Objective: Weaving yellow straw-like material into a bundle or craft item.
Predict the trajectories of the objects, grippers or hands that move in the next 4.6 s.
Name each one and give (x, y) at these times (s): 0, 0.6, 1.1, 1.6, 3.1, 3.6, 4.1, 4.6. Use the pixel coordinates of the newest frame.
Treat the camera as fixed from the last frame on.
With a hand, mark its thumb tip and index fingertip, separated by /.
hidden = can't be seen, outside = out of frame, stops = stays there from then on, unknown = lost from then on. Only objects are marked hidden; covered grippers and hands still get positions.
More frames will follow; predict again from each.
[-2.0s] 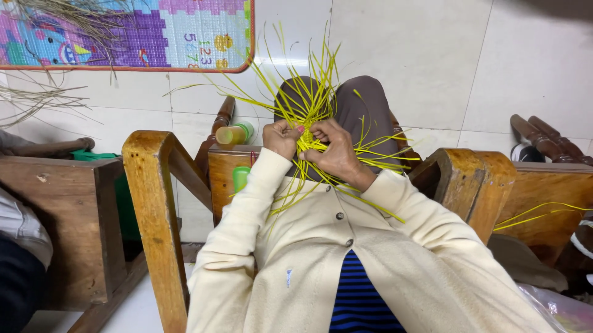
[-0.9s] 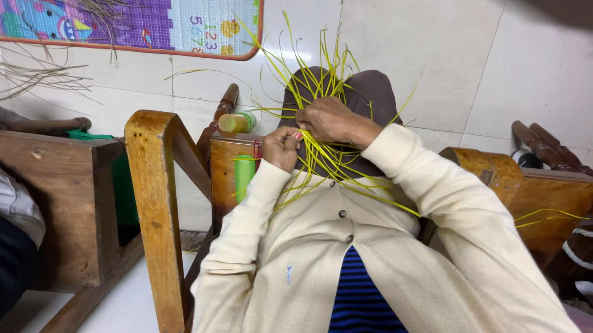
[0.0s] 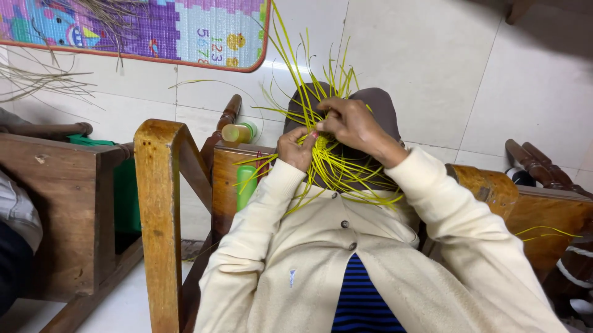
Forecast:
long yellow straw strand: (542, 228) (542, 228) (542, 228) (542, 228) (542, 228) (527, 240) (533, 246) (587, 247)
left hand: (314, 133)/(316, 133) (310, 131)/(308, 140) (309, 135)/(304, 135) (309, 133)/(304, 136) (304, 135)/(294, 143) (304, 137)/(294, 145) (308, 138)/(300, 143) (327, 153)/(322, 149)
right hand: (320, 129)/(317, 118) (310, 46)/(315, 52) (326, 180)/(332, 167) (333, 176)/(333, 168) (483, 244)/(486, 246) (480, 238)/(482, 241) (535, 246)/(546, 238) outside

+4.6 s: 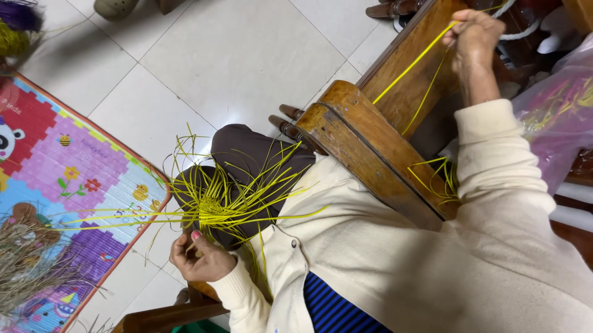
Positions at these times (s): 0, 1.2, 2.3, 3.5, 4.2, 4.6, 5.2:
long yellow straw strand: (422, 57) (214, 182) (152, 315) (193, 204) (154, 239) (179, 230) (191, 190)
left hand: (192, 234)/(186, 236) (232, 248)/(244, 243) (226, 251)/(235, 243) (234, 294)/(243, 290) (199, 236)/(201, 226) (203, 252)/(213, 242) (208, 314)/(214, 309)
right hand: (459, 30)/(454, 16) (258, 84)/(259, 86) (220, 260)/(208, 261) (221, 75)/(213, 82) (179, 197)/(170, 195) (203, 177)/(206, 179) (230, 51)/(240, 57)

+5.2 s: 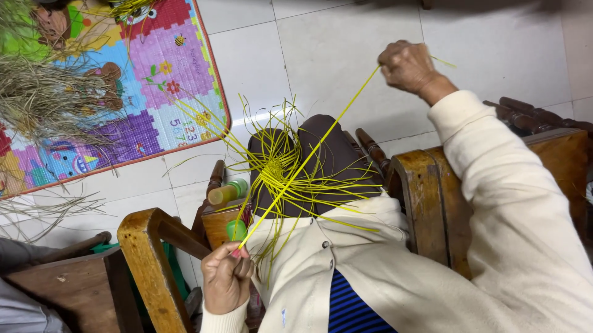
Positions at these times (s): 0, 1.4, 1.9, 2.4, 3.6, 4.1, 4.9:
long yellow straw strand: (315, 150) (281, 185) (285, 160) (402, 52) (354, 157) (342, 165) (512, 198)
left hand: (239, 254)/(247, 254) (269, 218)/(279, 214) (220, 256)/(230, 257) (183, 234)/(190, 227) (313, 196)/(321, 192) (282, 208)/(288, 204) (315, 180)/(313, 172)
right hand: (389, 63)/(392, 73) (284, 155)/(277, 155) (356, 68)/(351, 75) (411, 62)/(406, 65) (417, 94)/(412, 98) (432, 135)/(433, 135) (549, 209)/(545, 210)

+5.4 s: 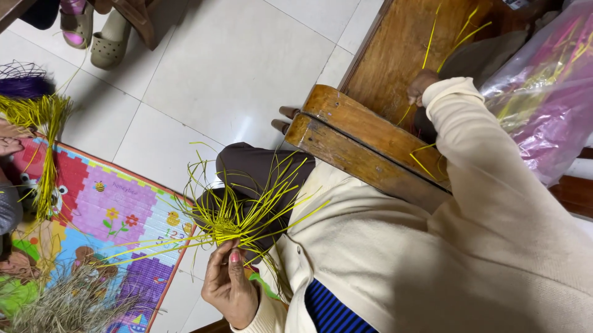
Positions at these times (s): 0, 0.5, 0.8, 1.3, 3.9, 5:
long yellow straw strand: (427, 56) (419, 56) (420, 55) (394, 76) stops
left hand: (233, 255)/(229, 246) (233, 256)/(232, 246) (233, 257)/(231, 247) (231, 265)/(229, 252) (313, 200)/(300, 183) (346, 163)/(348, 167)
right hand: (414, 107)/(411, 99) (412, 76)/(411, 77) (415, 67)/(409, 73) (448, 101)/(439, 95) (243, 106)/(246, 109) (233, 111)/(244, 107)

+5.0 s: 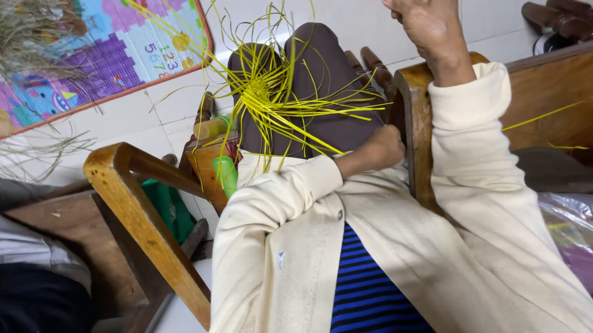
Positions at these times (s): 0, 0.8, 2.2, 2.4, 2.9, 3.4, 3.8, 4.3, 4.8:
long yellow straw strand: hidden (334, 0) (297, 39) (272, 3) outside outside outside outside (351, 35)
left hand: (400, 146)/(395, 151) (312, 64)/(315, 14) (184, 177)/(194, 167) (19, 204)/(18, 202) unknown
right hand: outside/(406, 5) (324, 23)/outside outside outside unknown

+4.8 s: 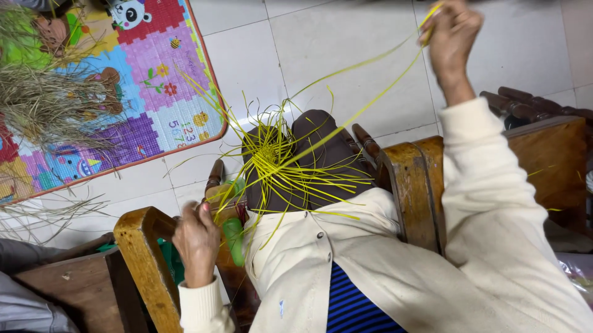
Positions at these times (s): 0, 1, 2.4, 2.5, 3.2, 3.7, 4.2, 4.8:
long yellow straw strand: (343, 125) (308, 163) (295, 170) (290, 160) (565, 183) (541, 181) (518, 170) (518, 170)
left hand: (205, 206)/(204, 202) (312, 172)/(310, 164) (245, 170)/(252, 171) (211, 173)/(218, 173) (273, 173)/(282, 174) (291, 177)/(289, 170) (295, 172)/(292, 169) (268, 185)/(278, 182)
right hand: (436, 16)/(426, 26) (318, 163)/(312, 158) (336, 173)/(326, 172) (359, 153)/(350, 153) (494, 206)/(497, 208) (473, 207)/(471, 203) (327, 163)/(316, 151) (275, 169)/(276, 167)

